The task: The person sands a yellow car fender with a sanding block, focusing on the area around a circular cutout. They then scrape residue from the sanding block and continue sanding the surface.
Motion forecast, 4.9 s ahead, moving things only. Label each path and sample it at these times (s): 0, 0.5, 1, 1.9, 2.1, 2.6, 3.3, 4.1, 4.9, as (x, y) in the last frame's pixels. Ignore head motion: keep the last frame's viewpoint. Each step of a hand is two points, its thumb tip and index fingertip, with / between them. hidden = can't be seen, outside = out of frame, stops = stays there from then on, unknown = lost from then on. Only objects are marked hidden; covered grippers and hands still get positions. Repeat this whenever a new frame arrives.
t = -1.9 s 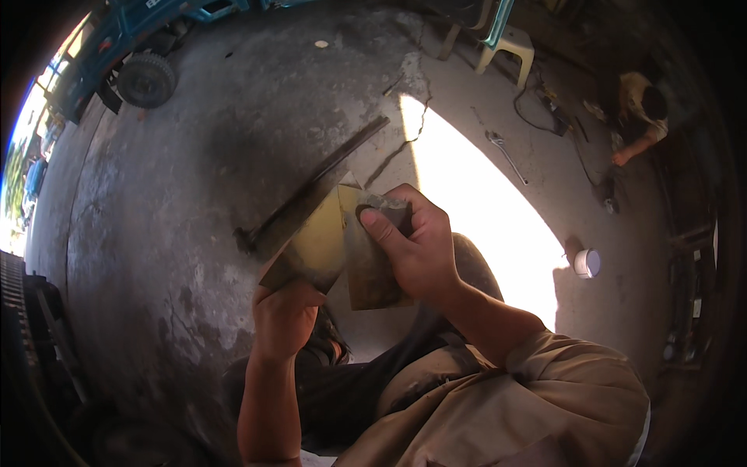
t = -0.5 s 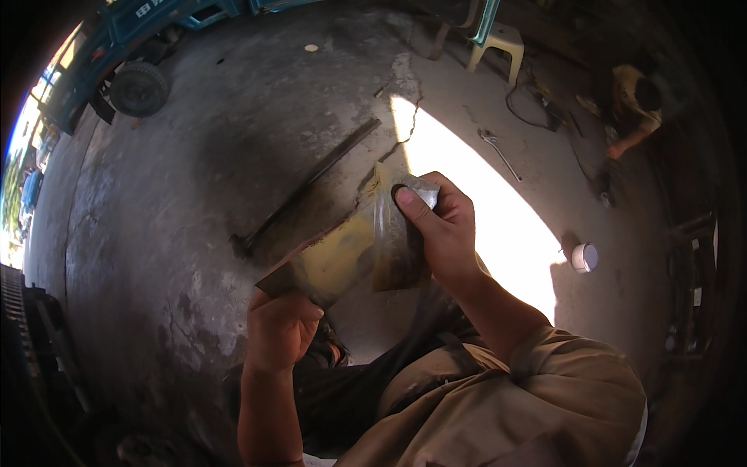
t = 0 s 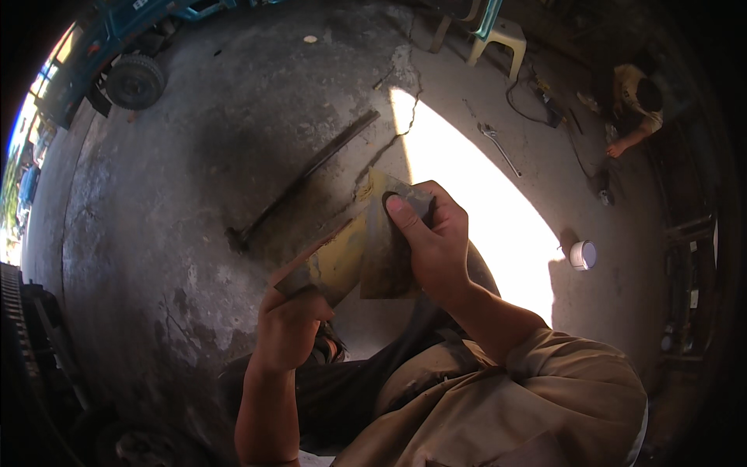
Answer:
yellow-stained metal putty scraper: (330, 259) (324, 271) (372, 288) (329, 232) (325, 231) (306, 222) (342, 264) (406, 292) (305, 206)
metal putty scraper with dark grip: (390, 239) (371, 252) (392, 201) (364, 208) (372, 207) (424, 185) (382, 258) (383, 200) (404, 209)
left hand: (312, 311)/(317, 260) (340, 305)/(344, 246) (354, 317)/(370, 255) (296, 237)/(308, 213) (285, 240)/(295, 218) (246, 227)/(263, 206) (299, 229)/(319, 224) (373, 256)/(390, 261) (276, 222)/(286, 219)
right hand: (394, 201)/(394, 202) (369, 218)/(375, 216) (420, 153)/(413, 151) (397, 247)/(370, 216) (403, 237)/(380, 215) (441, 186)/(432, 173) (380, 248)/(376, 236) (381, 170)/(331, 166) (418, 192)/(413, 183)

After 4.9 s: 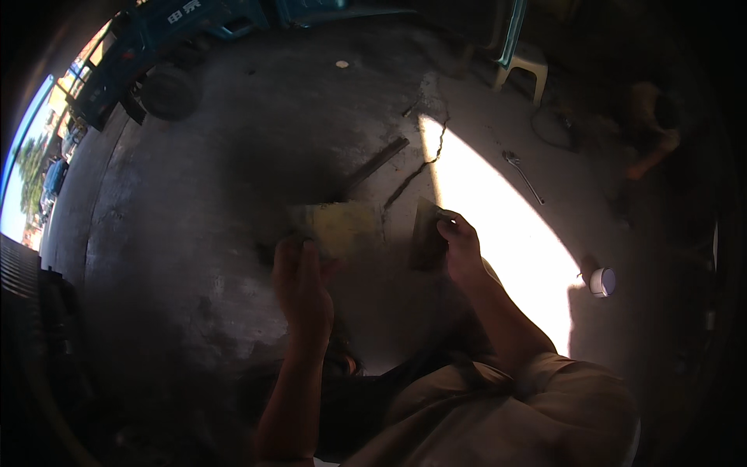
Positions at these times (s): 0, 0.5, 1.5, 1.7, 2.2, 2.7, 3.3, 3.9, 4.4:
yellow-stained metal putty scraper: (336, 230) (240, 197) (301, 251) (357, 278) (315, 266) (299, 248) (312, 288) (341, 304) (344, 302)
metal putty scraper with dark grip: (427, 236) (325, 153) (429, 213) (427, 212) (447, 252) (427, 265) (423, 272) (409, 280) (404, 280)
left hand: (309, 242)/(318, 241) (238, 228)/(228, 227) (251, 237)/(257, 230) (308, 246)/(319, 239) (281, 244)/(287, 244) (277, 238)/(274, 238) (272, 240)/(286, 247) (305, 253)/(320, 265) (308, 249)/(322, 264)
right hand: (441, 220)/(436, 212) (339, 158)/(338, 157) (420, 193)/(398, 193) (418, 188)/(390, 179) (439, 210)/(424, 209) (418, 218)/(401, 219) (418, 229)/(404, 226) (415, 225)/(396, 228) (411, 221)/(391, 233)

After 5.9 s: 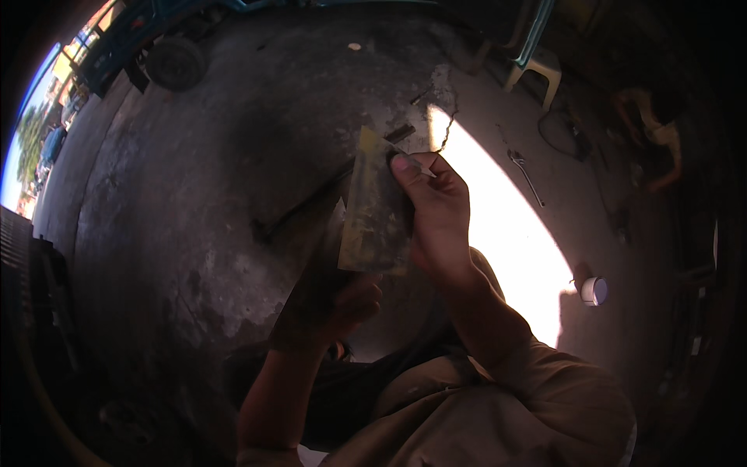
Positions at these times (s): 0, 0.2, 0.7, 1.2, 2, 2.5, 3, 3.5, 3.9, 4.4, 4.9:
yellow-stained metal putty scraper: (315, 286) (319, 307) (319, 278) (353, 297) (354, 272) (369, 203) (360, 240) (355, 233) (356, 242) (363, 237) (363, 246)
metal putty scraper with dark grip: (378, 208) (360, 235) (373, 267) (437, 234) (437, 337) (443, 228) (432, 244) (390, 285) (414, 248) (396, 277) (415, 250)
left hand: (322, 244)/(362, 231) (346, 254)/(370, 236) (352, 236)/(371, 237) (363, 229)/(369, 266) (323, 215)/(345, 222) (338, 239)/(336, 210) (334, 318)/(354, 282) (340, 301)/(348, 247) (349, 297)/(353, 233) (353, 297)/(355, 233) (352, 304)/(358, 229)
right hand: (401, 159)/(395, 158) (373, 191)/(376, 188) (398, 224)/(394, 217) (439, 189)/(437, 183) (438, 318)/(433, 296) (447, 190)/(449, 194) (420, 204)/(424, 210) (383, 255)/(395, 256) (395, 229)/(400, 229) (393, 236)/(400, 238) (397, 230)/(402, 229)

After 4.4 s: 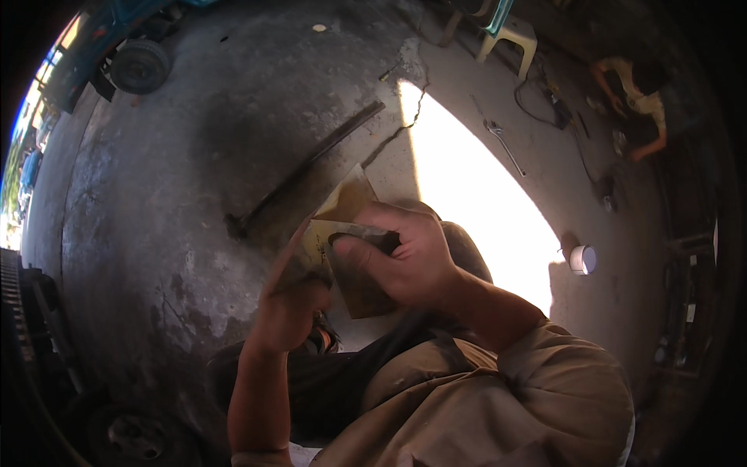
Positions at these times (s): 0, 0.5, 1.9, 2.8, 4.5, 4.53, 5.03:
yellow-stained metal putty scraper: (324, 228) (324, 239) (307, 240) (304, 239) (305, 237) (308, 229) (302, 230)
metal putty scraper with dark grip: (360, 271) (378, 239) (354, 257) (340, 260) (347, 265) (337, 277) (349, 256)
left hand: (320, 294)/(316, 224) (318, 302)/(317, 220) (310, 298)/(304, 210) (306, 288)/(302, 212) (308, 291)/(304, 222) (309, 291)/(305, 223) (305, 284)/(305, 292)
right hand: (351, 226)/(361, 227) (355, 219)/(362, 216) (337, 223)/(349, 221) (324, 240)/(330, 228) (326, 241)/(334, 235) (325, 246)/(333, 239) (330, 232)/(334, 224)

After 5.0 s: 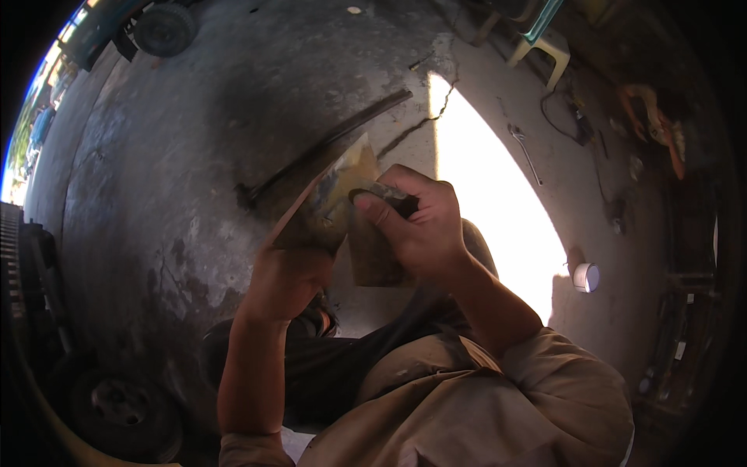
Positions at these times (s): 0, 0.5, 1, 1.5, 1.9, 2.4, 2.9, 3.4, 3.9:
yellow-stained metal putty scraper: (327, 204) (319, 204) (324, 206) (344, 208) (331, 219) (337, 216) (333, 193) stops
metal putty scraper with dark grip: (376, 237) (363, 245) (363, 252) (361, 270) (379, 233) (404, 199) (448, 187) (416, 217) (382, 224)
left hand: (322, 262)/(322, 270) (321, 266)/(321, 267) (331, 267)/(333, 221) (330, 269)/(339, 189) (331, 276)/(339, 206) (324, 269)/(336, 195) (306, 242)/(320, 178) (300, 193)/(331, 180) (310, 208)/(329, 200)
right hand: (360, 209)/(364, 202) (352, 217)/(355, 208) (346, 231)/(350, 215) (345, 251)/(352, 240) (365, 201)/(377, 201) (401, 159)/(403, 163) (472, 140)/(462, 151) (408, 177)/(412, 177) (373, 194)/(378, 191)

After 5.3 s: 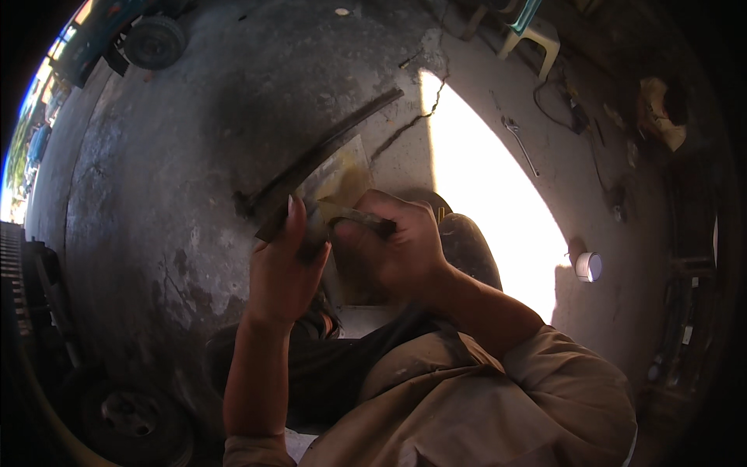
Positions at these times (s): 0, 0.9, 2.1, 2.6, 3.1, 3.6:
yellow-stained metal putty scraper: (321, 193) (316, 196) (307, 187) (306, 185) (334, 196) (335, 242)
metal putty scraper with dark grip: (356, 255) (353, 258) (344, 244) (391, 215) (412, 195) (402, 219)
left hand: (319, 230)/(311, 199) (316, 244)/(293, 193) (285, 209)/(312, 187) (237, 197)/(287, 164) (248, 236)/(312, 186) (346, 234)/(343, 200)
right hand: (344, 225)/(354, 226) (331, 232)/(344, 232) (330, 211)/(335, 208) (403, 158)/(399, 165) (420, 143)/(413, 145) (388, 175)/(388, 175)

